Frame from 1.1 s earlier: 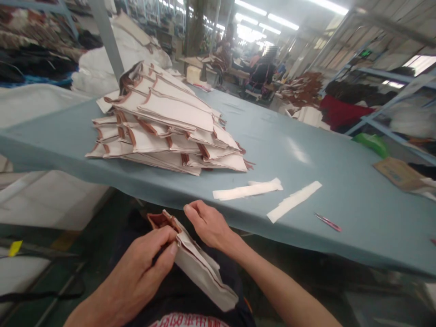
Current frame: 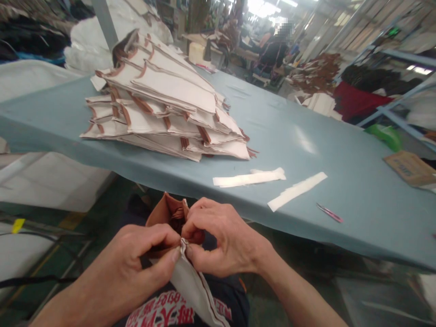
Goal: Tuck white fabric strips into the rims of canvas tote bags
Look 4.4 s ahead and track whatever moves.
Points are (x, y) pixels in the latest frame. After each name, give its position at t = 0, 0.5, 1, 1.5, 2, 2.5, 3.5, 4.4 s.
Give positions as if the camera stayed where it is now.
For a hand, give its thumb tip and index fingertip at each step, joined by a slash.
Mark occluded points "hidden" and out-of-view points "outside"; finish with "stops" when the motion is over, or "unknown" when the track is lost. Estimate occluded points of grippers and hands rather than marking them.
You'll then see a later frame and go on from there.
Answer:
cream canvas tote bag with brown lining: (187, 271) (187, 263) (185, 269) (180, 272) (181, 274) (190, 266) (170, 249) (181, 250)
left hand: (176, 247)/(173, 269) (176, 238)/(181, 250) (172, 241)/(171, 258) (176, 243)/(168, 265) (185, 256)/(173, 268) (180, 253)/(179, 271) (180, 238)/(178, 261) (179, 238)/(182, 243)
right hand: (189, 248)/(191, 252) (188, 242)/(189, 249) (184, 246)/(186, 251) (176, 249)/(186, 253) (177, 259)/(186, 256) (189, 250)/(185, 258) (180, 247)/(187, 245) (179, 255)/(191, 258)

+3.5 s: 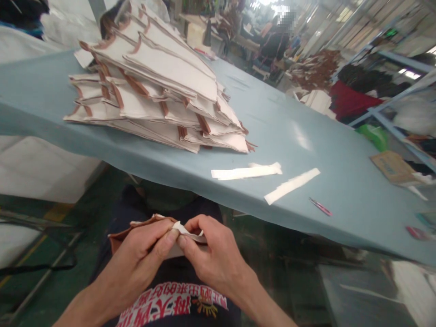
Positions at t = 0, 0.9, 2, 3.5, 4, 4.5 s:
cream canvas tote bag with brown lining: (167, 241) (177, 242) (194, 227) (207, 225) (204, 228) hidden
white fabric strip: (246, 172) (246, 172) (248, 168) hidden (298, 149) (217, 200)
left hand: (178, 230)/(176, 253) (175, 230)/(178, 235) (198, 199)/(194, 213) (217, 187)/(217, 175) (218, 188)/(218, 177) unknown
right hand: (177, 238)/(185, 237) (175, 247)/(187, 250) (222, 167)/(220, 177) unknown

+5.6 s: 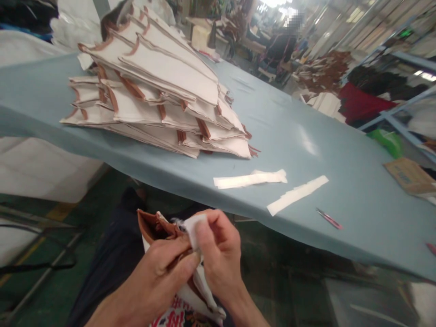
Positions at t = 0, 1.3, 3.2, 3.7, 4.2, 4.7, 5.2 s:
cream canvas tote bag with brown lining: (181, 268) (161, 255) (159, 247) (157, 276) (153, 275) (155, 268) (154, 271)
white fabric strip: (195, 229) (183, 250) (178, 257) (174, 265) (165, 301) (165, 299) (170, 306)
left hand: (192, 251)/(197, 264) (173, 241)/(182, 252) (167, 252)/(175, 261) (156, 242)/(160, 259) (142, 251)/(155, 267) (141, 244)/(155, 254) (146, 255)/(160, 252)
right hand: (198, 217)/(194, 228) (179, 245)/(186, 257) (178, 239)/(181, 259) (182, 221)/(183, 223) (151, 266)/(173, 258) (155, 258)/(165, 258) (170, 258)/(170, 262)

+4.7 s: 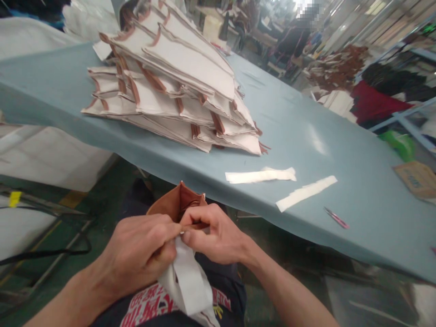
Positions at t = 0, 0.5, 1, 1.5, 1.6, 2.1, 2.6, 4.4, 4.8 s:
cream canvas tote bag with brown lining: (181, 250) (177, 253) (177, 257) (182, 256) (183, 259) (185, 261) (185, 259) (201, 244) (194, 258)
white fabric strip: (191, 277) (195, 284) (195, 293) (202, 304) (203, 305) (201, 304) (198, 303) hidden hidden
left hand: (166, 228)/(181, 237) (170, 239)/(182, 236) (175, 241)/(166, 257) (179, 257)/(162, 279) (175, 263)/(159, 280) (183, 255)/(163, 278) (184, 253)/(159, 278) (169, 208)/(186, 207) (197, 216)/(201, 230)
right hand: (180, 242)/(187, 242) (191, 243)/(192, 246) (192, 251)/(193, 256) (194, 263)/(199, 270) (188, 267)/(198, 274) (187, 262)/(202, 272) (186, 259)/(189, 269) (219, 217)/(228, 234) (209, 216)/(222, 225)

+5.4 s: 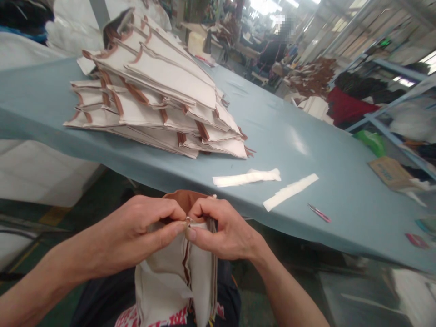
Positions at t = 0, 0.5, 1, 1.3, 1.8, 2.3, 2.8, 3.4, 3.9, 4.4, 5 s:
cream canvas tote bag with brown lining: (178, 259) (176, 261) (171, 263) (166, 262) (174, 263) (176, 267) (179, 268) (169, 269) (172, 273) (173, 266) (176, 265)
left hand: (182, 222)/(175, 240) (172, 229)/(182, 238) (174, 224)/(167, 242) (177, 226)/(155, 236) (171, 227)/(174, 242) (170, 222)/(168, 245) (176, 228)/(173, 247) (174, 233)/(154, 247) (184, 238)/(160, 255) (182, 240)/(171, 259) (172, 233)/(167, 251)
right hand: (182, 237)/(199, 230) (179, 233)/(192, 231) (180, 229)/(190, 239) (178, 230)/(188, 241) (174, 233)/(184, 236) (179, 233)/(188, 241) (169, 243)/(194, 244) (161, 241)/(184, 244) (165, 247)/(191, 246) (186, 240)/(194, 249) (191, 234)/(188, 242)

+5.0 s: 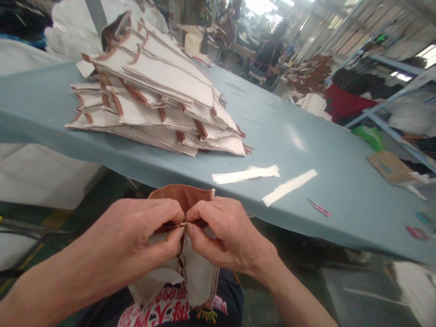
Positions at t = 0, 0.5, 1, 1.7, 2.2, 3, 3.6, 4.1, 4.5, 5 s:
cream canvas tote bag with brown lining: (177, 254) (174, 248) (169, 245) (171, 254) (167, 257) (177, 246) (185, 246) (177, 250) (170, 249) (202, 262)
left hand: (173, 224)/(168, 242) (173, 212)/(170, 234) unknown
right hand: (191, 225)/(188, 233) (191, 228)/(192, 234) (173, 223)/(187, 232) (171, 242)/(182, 248) (170, 245)/(184, 250) (177, 221)/(197, 228) (175, 232)/(194, 235) (212, 202)/(206, 209) (204, 211)/(201, 218) (204, 225)/(210, 235)

